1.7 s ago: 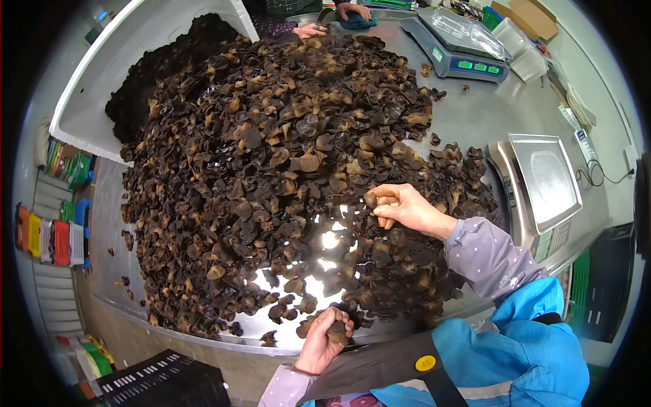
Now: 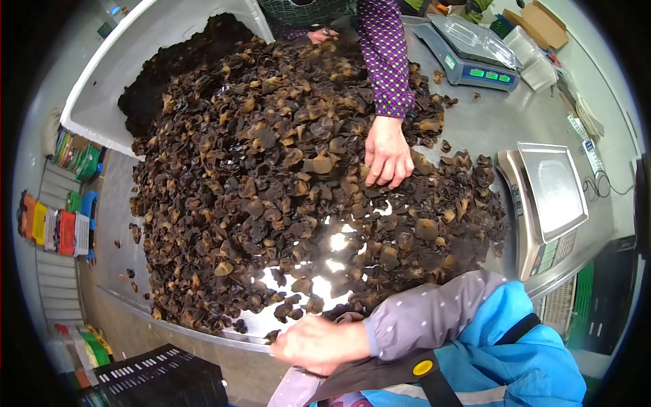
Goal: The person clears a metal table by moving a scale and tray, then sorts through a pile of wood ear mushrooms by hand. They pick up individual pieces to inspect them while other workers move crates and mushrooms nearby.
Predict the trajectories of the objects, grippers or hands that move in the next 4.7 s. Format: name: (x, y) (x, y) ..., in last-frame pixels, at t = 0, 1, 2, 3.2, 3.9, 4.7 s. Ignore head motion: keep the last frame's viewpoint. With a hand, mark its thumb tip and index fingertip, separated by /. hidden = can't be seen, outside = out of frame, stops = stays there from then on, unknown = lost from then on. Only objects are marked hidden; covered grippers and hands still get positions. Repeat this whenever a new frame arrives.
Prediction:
handful of wood ear mushrooms: hidden (350, 332) (347, 331) (344, 325) (333, 323) (338, 335)
wood ear mushroom piece: hidden (363, 195) (348, 320) hidden hidden hidden
wood ear mushroom piece: hidden hidden hidden (362, 192) (332, 307) hidden
left hand: (335, 318)/(348, 315) (347, 316)/(358, 316) (328, 309)/(350, 306) (320, 314)/(352, 304) (307, 308)/(334, 299) (314, 323)/(338, 316)
right hand: (292, 355)/(279, 349) (352, 206)/(352, 196) (358, 332)/(352, 314) (362, 198)/(363, 202) (350, 305)/(340, 288) (417, 275)/(409, 264)

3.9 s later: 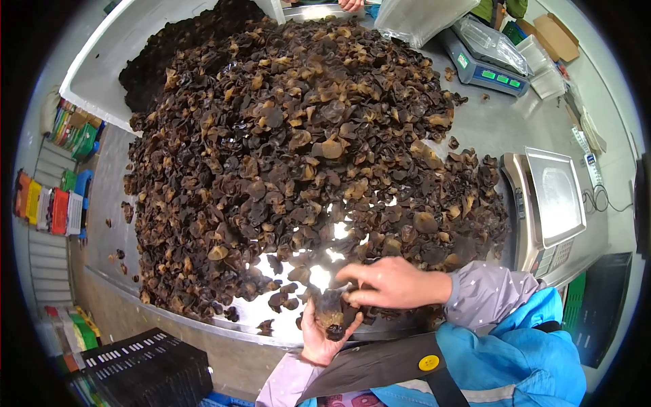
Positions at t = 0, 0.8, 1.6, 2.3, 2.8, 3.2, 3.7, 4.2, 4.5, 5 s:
handful of wood ear mushrooms: (332, 315) (336, 329) (338, 327) (338, 325) (338, 326) (339, 327) (338, 325) (338, 325) (339, 325) (329, 332)
left hand: (304, 298)/(333, 290) (313, 315)/(338, 308) (314, 311)/(341, 308) (313, 309)/(343, 306) (315, 310)/(340, 305) (317, 310)/(342, 306) (316, 309)/(341, 304) (317, 309)/(342, 304) (317, 309)/(343, 303) (306, 317)/(332, 310)
right hand: (353, 298)/(343, 279) (422, 270)/(414, 258) (447, 220)/(444, 217) (382, 179)/(390, 161) (430, 273)/(420, 265) (428, 189)/(420, 170) (398, 224)/(383, 219) (395, 178)/(393, 159) (324, 246)/(309, 209) (419, 286)/(400, 272)

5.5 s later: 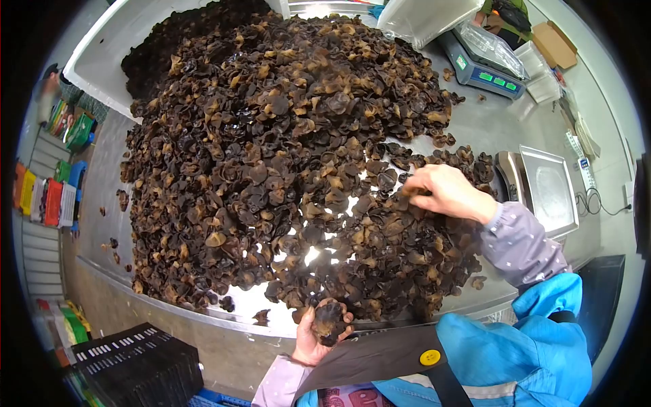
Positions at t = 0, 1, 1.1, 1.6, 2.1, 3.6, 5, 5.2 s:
light brown wood ear mushroom piece: hidden hidden hidden hidden hidden hidden (340, 199) (318, 324)
left hand: (307, 306)/(331, 301) (317, 304)/(342, 289) (319, 304)/(341, 290) (319, 321)/(342, 308) (312, 323)/(334, 309) (312, 314)/(332, 305) stops
right hand: (416, 203)/(409, 190) (356, 305)/(356, 297) (355, 311)/(350, 302) (295, 264)/(285, 250) (396, 263)/(385, 243) (381, 168)/(377, 160) (339, 216)/(341, 212) (333, 303)/(319, 305)

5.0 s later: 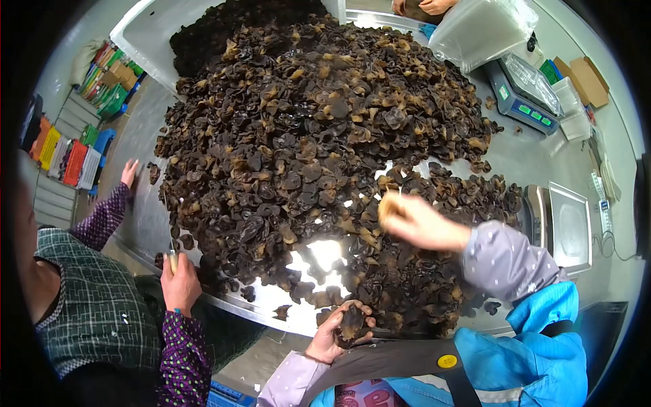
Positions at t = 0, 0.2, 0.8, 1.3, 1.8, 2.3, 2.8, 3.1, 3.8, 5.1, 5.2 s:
light brown wood ear mushroom piece: (388, 209) (351, 324) hidden hidden hidden hidden hidden hidden hidden hidden hidden
right hand: (385, 224)/(386, 221) (368, 305)/(354, 306) (344, 153)/(348, 152) (357, 284)/(356, 281) (353, 307)/(342, 286) (364, 263)/(345, 241) (461, 264)/(445, 242) (416, 204)/(409, 188) (385, 204)/(388, 204) (415, 271)/(398, 252) (436, 267)/(419, 248)

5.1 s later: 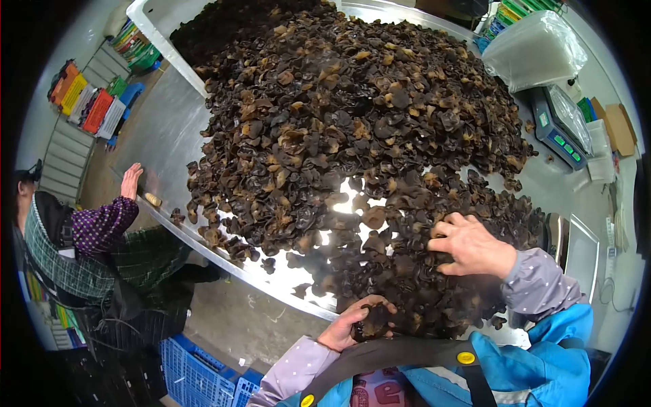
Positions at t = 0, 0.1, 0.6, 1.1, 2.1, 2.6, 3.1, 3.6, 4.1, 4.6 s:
right hand: (446, 270)/(433, 248) (465, 270)/(453, 249) (449, 179)/(439, 152) (445, 266)/(430, 247) (399, 231)/(376, 202) (473, 271)/(460, 253) (454, 184)/(454, 167) (463, 265)/(441, 250) (458, 158)/(452, 145) (431, 190)/(419, 164)

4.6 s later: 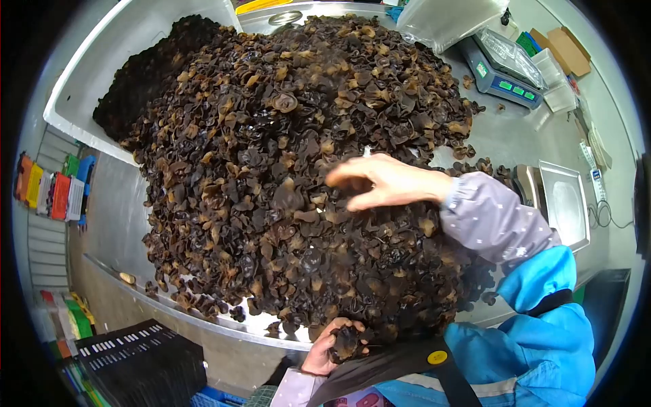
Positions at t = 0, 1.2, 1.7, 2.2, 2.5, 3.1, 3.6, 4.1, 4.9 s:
left hand: (329, 336)/(347, 322) (344, 351)/(339, 326) (330, 337)/(348, 322) stops
right hand: (353, 206)/(333, 181) (260, 375)/(259, 362) (405, 115)/(411, 85) (455, 215)/(439, 196) (443, 130)/(438, 138) (386, 217)/(364, 185) (462, 245)/(440, 227) (413, 138)/(411, 132) (390, 274)/(354, 250)

